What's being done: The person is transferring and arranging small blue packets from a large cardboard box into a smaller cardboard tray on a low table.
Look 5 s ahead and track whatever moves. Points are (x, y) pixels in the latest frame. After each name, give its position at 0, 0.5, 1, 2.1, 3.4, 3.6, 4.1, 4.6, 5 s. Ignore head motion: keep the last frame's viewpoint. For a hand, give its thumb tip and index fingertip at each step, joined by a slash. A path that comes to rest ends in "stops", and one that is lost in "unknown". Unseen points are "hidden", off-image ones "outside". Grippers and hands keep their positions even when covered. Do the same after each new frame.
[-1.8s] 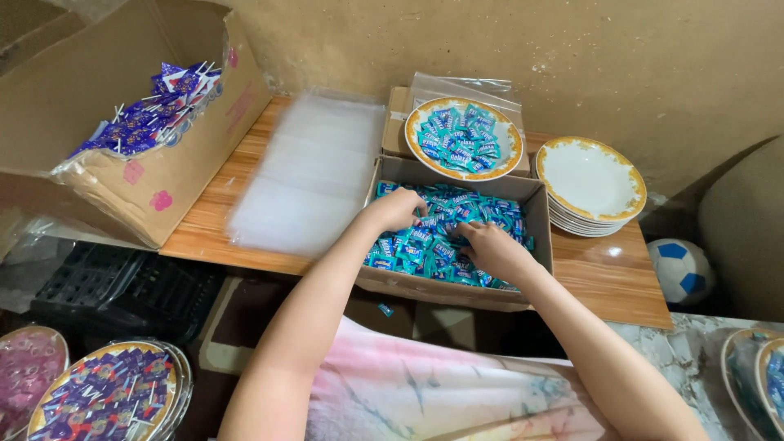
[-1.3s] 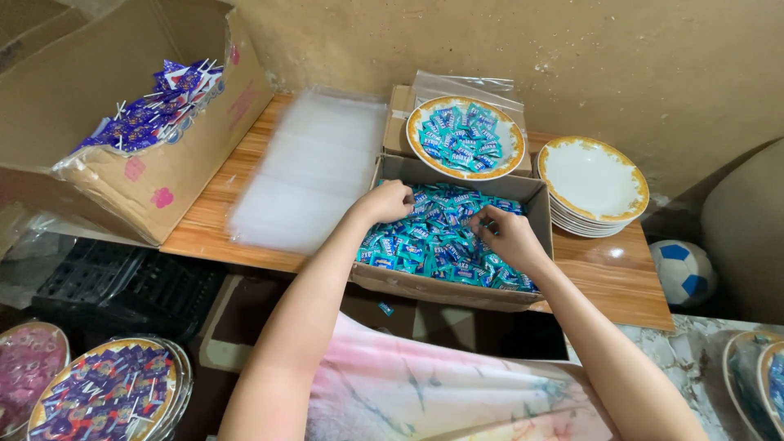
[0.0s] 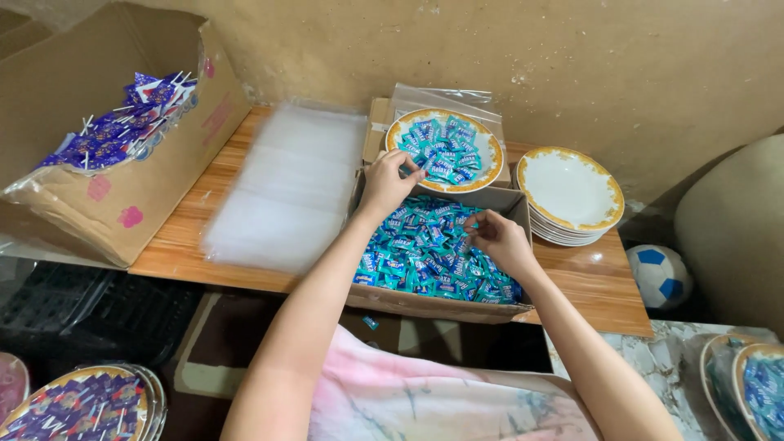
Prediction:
blue-green candy packet: (415, 169) (415, 155) (407, 150) hidden hidden hidden hidden hidden hidden
blue-green candy packet: (472, 228) (473, 226) (484, 191) (479, 162) hidden hidden hidden hidden hidden
blue-green candy packet: hidden hidden hidden hidden hidden hidden (403, 213) (407, 163) (429, 149)
blue-green candy packet: hidden hidden hidden hidden hidden hidden (458, 235) (482, 228) (487, 228)
left hand: (426, 173)/(416, 173) (409, 161)/(418, 157) (381, 155)/(404, 141) (383, 184)/(389, 179) (402, 247)/(411, 236) (406, 244)/(419, 233) (406, 216)/(412, 206) (417, 160)/(413, 147) (439, 156)/(442, 153)
right hand: (469, 243)/(463, 225) (468, 242)/(464, 223) (488, 215)/(488, 197) (487, 169)/(486, 157) (433, 265)/(436, 247) (435, 269)/(428, 249) (452, 245)/(447, 224) (465, 231)/(478, 228) (469, 228)/(484, 229)

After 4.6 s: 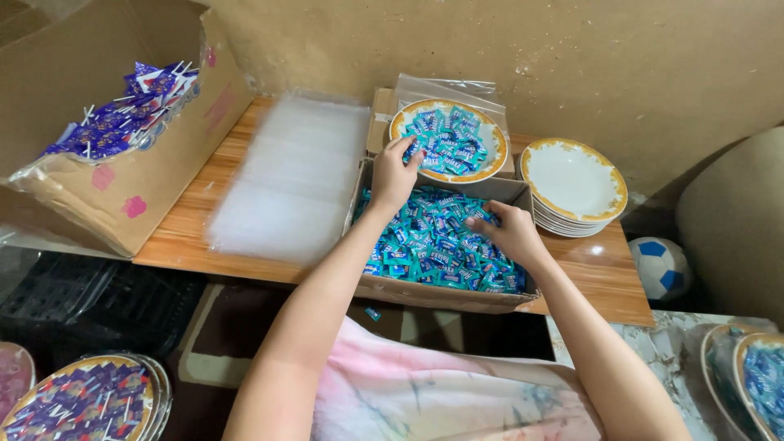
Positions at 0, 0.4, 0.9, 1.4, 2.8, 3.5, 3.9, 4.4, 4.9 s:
blue-green candy packet: (412, 152) (433, 138) hidden hidden hidden hidden hidden hidden hidden
blue-green candy packet: (486, 217) (491, 217) (493, 198) (479, 200) (457, 144) hidden hidden hidden hidden
left hand: (422, 149)/(417, 136) (443, 146)/(446, 143) (430, 151)/(430, 150) (447, 195)/(448, 190) (440, 146)/(437, 138) (427, 154)/(423, 159) (417, 186)/(414, 185) (425, 257)/(426, 238) (414, 217)/(421, 210)
right hand: (469, 220)/(482, 217) (474, 218)/(488, 218) (483, 199)/(484, 203) (464, 201)/(468, 201) (461, 148)/(452, 142) (474, 159)/(466, 156) (494, 209)/(498, 206) (445, 270)/(449, 247) (483, 233)/(482, 220)

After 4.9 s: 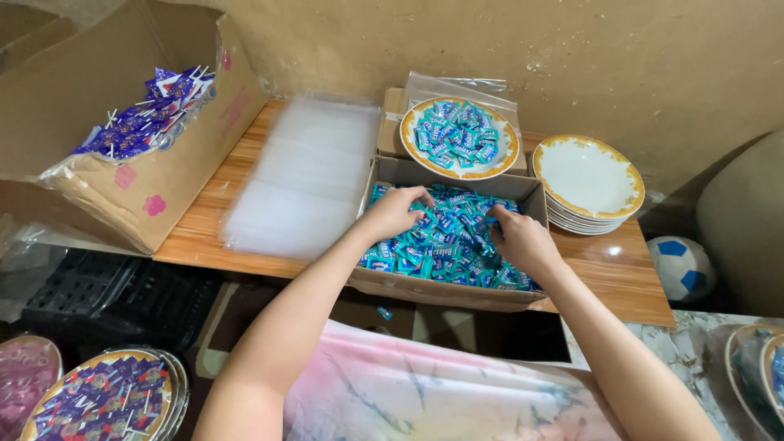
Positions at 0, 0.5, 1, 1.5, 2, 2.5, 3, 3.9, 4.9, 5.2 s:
blue-green candy packet: (420, 208) (419, 162) (439, 143) (439, 153) hidden hidden hidden hidden hidden hidden
blue-green candy packet: (494, 220) (502, 209) (500, 215) (515, 192) (510, 195) (512, 191) (505, 182) hidden hidden hidden
left hand: (423, 215)/(431, 208) (418, 157)/(420, 148) (443, 144)/(445, 135) (426, 155)/(442, 155) (441, 157)/(441, 160) (439, 154)/(436, 153) (482, 196)/(483, 171) (403, 172)/(407, 172) (421, 238)/(416, 219) (420, 233)/(431, 217)
right hand: (493, 231)/(492, 217) (503, 222)/(503, 208) (501, 224)/(499, 210) (508, 202)/(514, 190) (505, 205)/(506, 194) (504, 202)/(507, 188) (496, 195)/(497, 185) (474, 245)/(470, 227) (504, 207)/(507, 201) (460, 242)/(453, 221)

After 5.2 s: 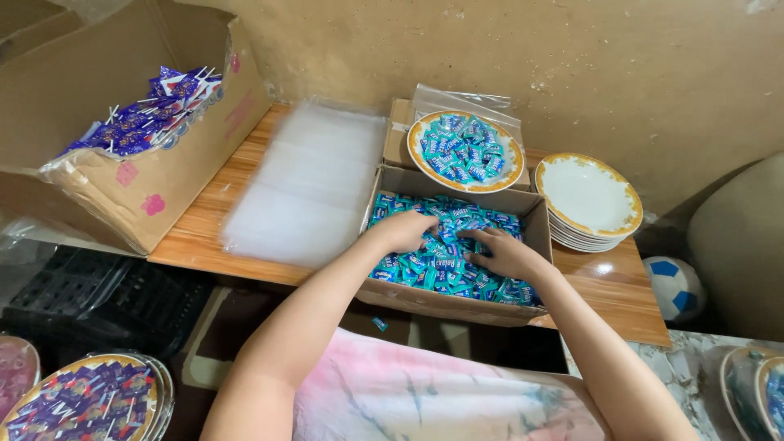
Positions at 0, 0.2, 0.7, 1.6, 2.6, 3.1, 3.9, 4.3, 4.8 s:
blue-green candy packet: hidden (436, 228) (434, 185) (426, 150) hidden hidden hidden hidden hidden
blue-green candy packet: hidden hidden (490, 224) (498, 216) (512, 174) hidden hidden hidden hidden
blue-green candy packet: hidden hidden hidden hidden hidden hidden (412, 219) (422, 191) (448, 131)
blue-green candy packet: hidden hidden hidden hidden hidden hidden (485, 238) (503, 220) (506, 219)
left hand: (424, 245)/(435, 229) (436, 238)/(443, 229) (435, 189)/(440, 174) (422, 148)/(413, 132) (427, 161)/(435, 159) (409, 191)/(409, 196) (419, 226)/(427, 221) (428, 198)/(432, 178) (445, 139)/(458, 125)
right hand: (465, 255)/(458, 234) (471, 247)/(463, 233) (483, 234)/(484, 222) (496, 222)/(496, 223) (505, 177)/(507, 166) (483, 244)/(487, 226) (477, 246)/(475, 234) (498, 227)/(490, 212) (497, 226)/(500, 214)

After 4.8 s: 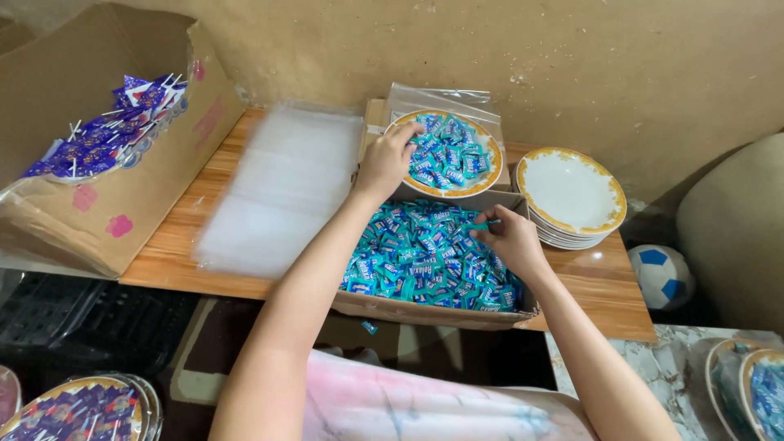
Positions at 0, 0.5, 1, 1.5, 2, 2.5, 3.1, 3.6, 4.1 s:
blue-green candy packet: (481, 227) (483, 179) (487, 151) (473, 166) hidden hidden hidden hidden hidden
blue-green candy packets: hidden hidden hidden hidden hidden hidden (401, 231) (406, 184) (438, 169)
blue-green candy packet: hidden hidden hidden hidden hidden hidden (446, 239) (472, 224) (479, 214)
left hand: (415, 145)/(427, 131) (415, 150)/(417, 141) (398, 145)/(401, 141) (383, 148)/(381, 140) (400, 225)/(398, 217) (415, 263)/(423, 255) (403, 245)/(413, 235) (414, 183)/(413, 170) (442, 170)/(444, 162)
right hand: (472, 234)/(476, 221) (475, 176)/(480, 167) (481, 152)/(487, 142) (463, 171)/(472, 161) (470, 207)/(467, 204) (429, 267)/(432, 249) (447, 240)/(435, 232) (462, 234)/(460, 219) (468, 222)/(473, 208)

